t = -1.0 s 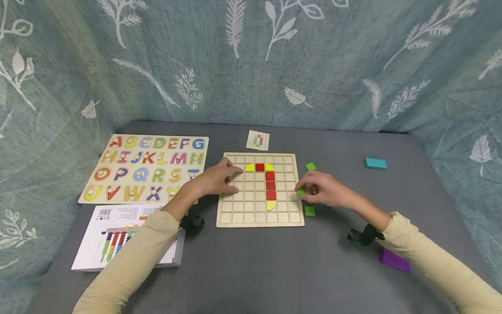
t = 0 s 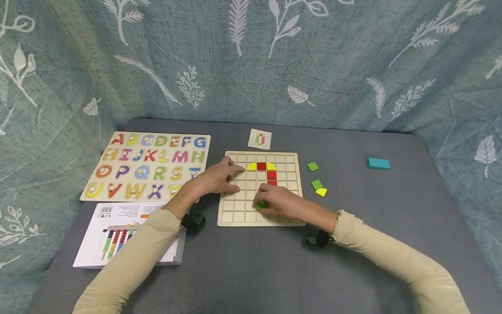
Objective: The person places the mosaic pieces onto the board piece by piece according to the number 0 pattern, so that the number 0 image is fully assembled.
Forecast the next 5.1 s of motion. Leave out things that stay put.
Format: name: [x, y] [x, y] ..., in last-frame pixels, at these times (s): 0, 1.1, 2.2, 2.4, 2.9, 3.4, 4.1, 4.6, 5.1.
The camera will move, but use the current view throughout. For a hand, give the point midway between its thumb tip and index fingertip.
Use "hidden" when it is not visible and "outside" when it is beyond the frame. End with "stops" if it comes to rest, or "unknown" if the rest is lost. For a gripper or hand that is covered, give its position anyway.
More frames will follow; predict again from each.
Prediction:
right hand: [247, 208] [281, 196] [307, 195] stops

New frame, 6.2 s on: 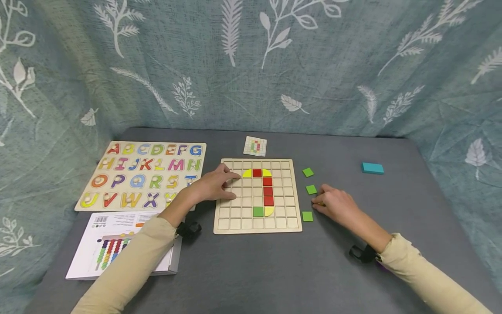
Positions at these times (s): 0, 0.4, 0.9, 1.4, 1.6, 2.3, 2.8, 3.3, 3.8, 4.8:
yellow quarter-circle mosaic tile: hidden hidden hidden [321, 202] [320, 198] [260, 211] [248, 212] [248, 211] [249, 211] [245, 210]
right hand: [302, 204] [302, 204] [301, 204] [302, 203] [302, 201] [248, 213] [236, 217] stops

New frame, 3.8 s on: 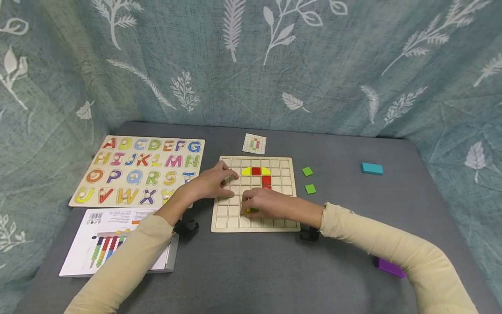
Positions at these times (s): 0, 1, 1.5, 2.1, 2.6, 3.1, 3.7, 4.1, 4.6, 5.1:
green square mosaic tile: [306, 216] [306, 216] [306, 216] [306, 216] [306, 216] [305, 216] [304, 216] [301, 215] [304, 217] [300, 198]
right hand: [236, 214] [236, 216] [257, 218] [299, 217] [297, 220] [297, 223] [297, 223] [295, 222] [290, 220] [286, 201]

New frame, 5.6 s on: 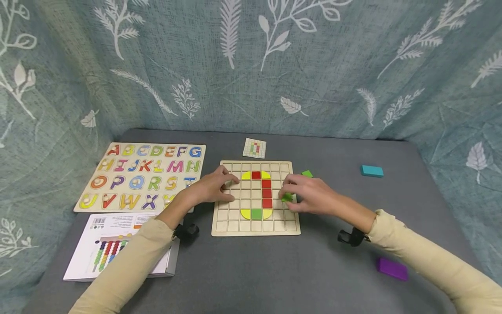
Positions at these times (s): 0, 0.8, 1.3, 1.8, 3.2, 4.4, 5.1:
green square mosaic tile: [287, 197] [256, 182] [247, 184] stops
right hand: [273, 200] [243, 186] [234, 189] [233, 187] [236, 190] [242, 190] [300, 192]

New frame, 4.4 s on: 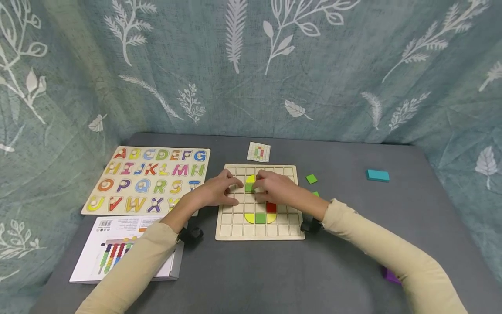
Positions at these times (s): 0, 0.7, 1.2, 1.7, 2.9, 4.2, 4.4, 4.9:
right hand: [246, 194] [305, 196] [297, 198] stops

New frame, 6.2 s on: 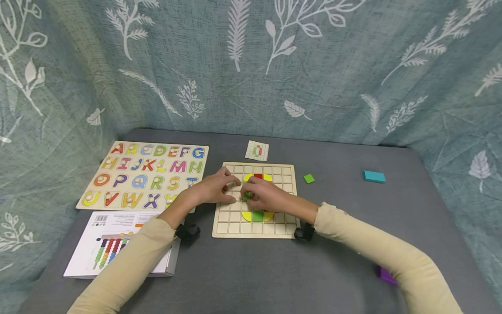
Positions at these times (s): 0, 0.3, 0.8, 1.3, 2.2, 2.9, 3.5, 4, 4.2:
right hand: [236, 199] [234, 197] [235, 199] [237, 200] [288, 177] [293, 183] stops

